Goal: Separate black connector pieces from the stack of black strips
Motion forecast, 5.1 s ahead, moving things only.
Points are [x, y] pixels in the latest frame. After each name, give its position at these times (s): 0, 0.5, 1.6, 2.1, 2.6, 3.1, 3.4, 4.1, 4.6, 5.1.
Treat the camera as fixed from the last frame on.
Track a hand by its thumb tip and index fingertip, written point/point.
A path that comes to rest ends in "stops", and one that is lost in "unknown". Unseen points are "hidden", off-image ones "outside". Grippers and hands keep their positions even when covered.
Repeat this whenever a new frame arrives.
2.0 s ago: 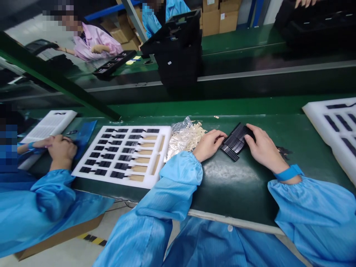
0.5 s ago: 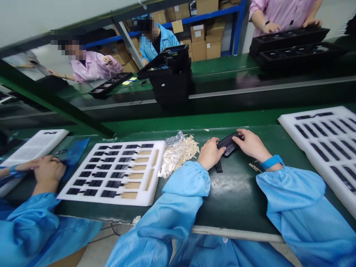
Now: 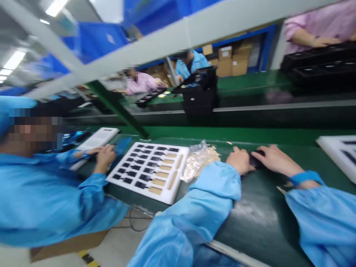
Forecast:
stack of black strips: [256, 158] [258, 159] [255, 172] [249, 172] [254, 173] [250, 172] [244, 171] [248, 155] stops
black connector strip: hidden hidden [234, 175] [230, 175] [229, 175] [230, 171] [228, 169] [240, 171] [239, 179] [231, 159]
black connector strip: hidden hidden [237, 178] [234, 173] [235, 175] [235, 175] [236, 178] [242, 167] stops
left hand: [257, 171]/[245, 156] [247, 163]/[250, 151] [235, 185]/[237, 170] [232, 182]/[233, 172] [222, 182]/[226, 173] [229, 179]/[228, 173] [233, 190]/[235, 174] [234, 168]/[234, 164] [237, 176]/[236, 175] [226, 158]/[229, 158]

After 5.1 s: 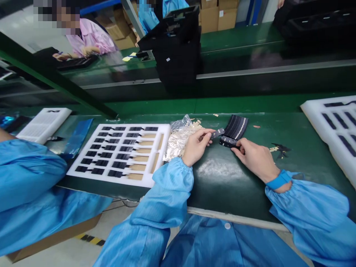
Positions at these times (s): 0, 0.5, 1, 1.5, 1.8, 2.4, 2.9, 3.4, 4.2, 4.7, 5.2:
black connector strip: [218, 133] [218, 137] [231, 149] [224, 145] [219, 144] [216, 145] [224, 154] [222, 150] [214, 143] [222, 150] [222, 149]
small beige adhesive tab: hidden hidden [266, 157] [262, 159] [233, 149] [228, 150] [231, 145] [226, 148] [230, 151] stops
left hand: [212, 134]/[215, 133] [215, 138]/[216, 137] [234, 155]/[230, 152] [227, 150]/[226, 148] [229, 148]/[227, 149] [227, 146]/[223, 150] [233, 165]/[230, 162] [227, 152]/[229, 152] [218, 146]/[218, 145] [225, 153]/[226, 153] [222, 150]/[221, 151]
right hand: [234, 150]/[238, 148] [235, 147]/[239, 144] [273, 130]/[278, 135] [268, 159]/[268, 161] [237, 150]/[239, 151] [230, 151]/[231, 156] [235, 147]/[236, 150] [232, 153]/[230, 154] [234, 153]/[233, 156] stops

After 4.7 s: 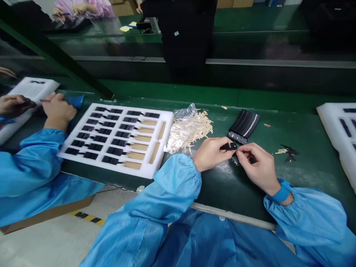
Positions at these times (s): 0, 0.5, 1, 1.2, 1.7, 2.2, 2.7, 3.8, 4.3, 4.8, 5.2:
black connector strip: [229, 147] [230, 145] [197, 120] [214, 131] [231, 147] [232, 142] [233, 143] [237, 142] stops
left hand: [232, 151]/[232, 150] [230, 147]/[228, 148] [206, 119]/[205, 122] [217, 132]/[219, 130] [231, 151]/[230, 146] [237, 145]/[237, 141] [235, 150]/[235, 143] [238, 148]/[236, 142] stops
right hand: [239, 152]/[239, 154] [241, 151]/[241, 153] [220, 144]/[212, 143] [234, 144]/[231, 144] [236, 145]/[239, 152] [249, 139]/[250, 140] [241, 142]/[244, 143] stops

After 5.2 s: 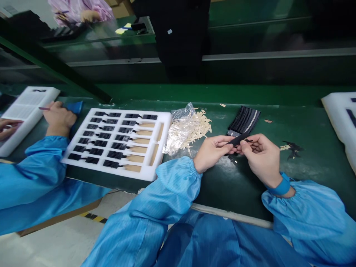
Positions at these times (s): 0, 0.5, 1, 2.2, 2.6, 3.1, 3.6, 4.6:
left hand: [238, 146]/[237, 140] [238, 147]/[237, 140] [240, 149]/[236, 141] [240, 143]/[232, 145] [236, 144]/[235, 141] [237, 150]/[233, 145] [243, 151]/[234, 147] [243, 146]/[233, 144]
right hand: [239, 141]/[244, 143] [239, 141]/[245, 143] [240, 142]/[244, 144] [256, 138]/[258, 136] [242, 142]/[241, 138] [242, 145]/[244, 148] [244, 145]/[245, 150] [247, 139]/[248, 141]

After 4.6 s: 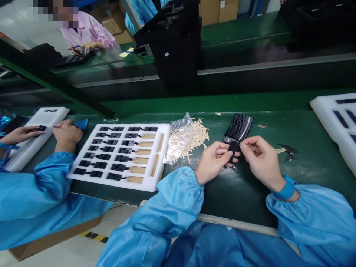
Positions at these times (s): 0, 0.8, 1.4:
right hand: [242, 144]/[243, 146] [236, 152]/[239, 149] [242, 145]/[244, 147]

